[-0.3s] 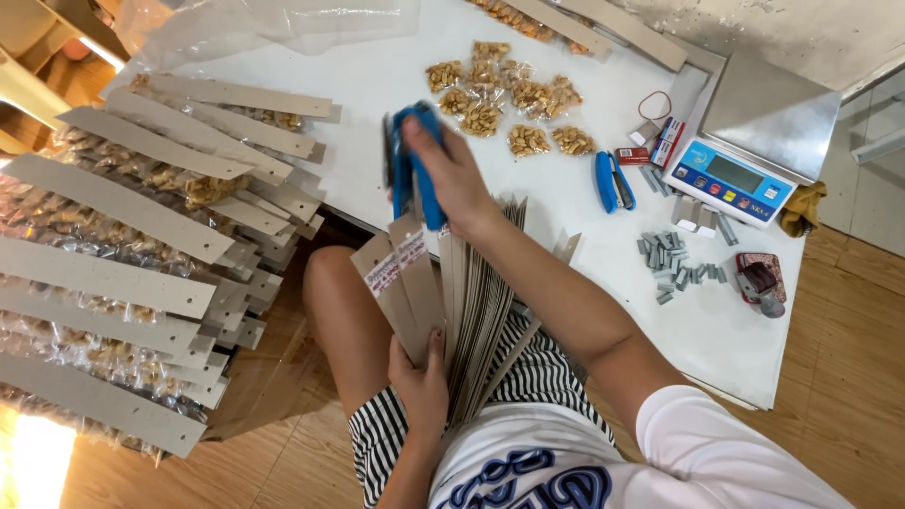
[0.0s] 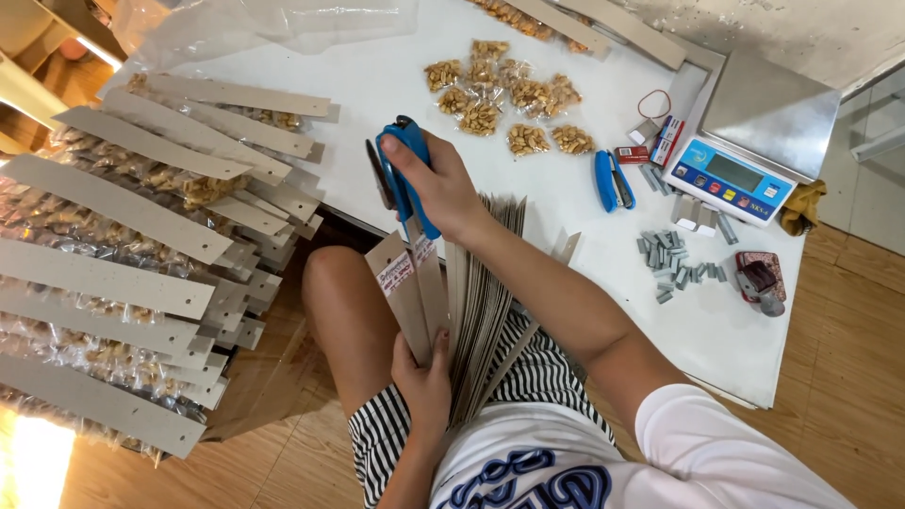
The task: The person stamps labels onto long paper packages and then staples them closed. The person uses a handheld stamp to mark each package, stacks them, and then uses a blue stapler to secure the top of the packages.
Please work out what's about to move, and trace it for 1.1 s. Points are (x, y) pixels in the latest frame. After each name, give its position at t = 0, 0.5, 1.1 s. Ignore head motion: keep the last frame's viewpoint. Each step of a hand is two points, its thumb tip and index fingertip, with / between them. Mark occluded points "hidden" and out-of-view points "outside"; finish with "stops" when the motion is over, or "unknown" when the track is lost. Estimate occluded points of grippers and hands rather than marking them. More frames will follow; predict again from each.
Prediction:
blue stapler: (403, 173) (388, 187) (520, 136)
left hand: (440, 333)/(431, 326) (435, 333)/(450, 340) (507, 361)/(445, 312)
right hand: (384, 140)/(393, 172) (375, 158)/(391, 187) (535, 103)/(533, 93)

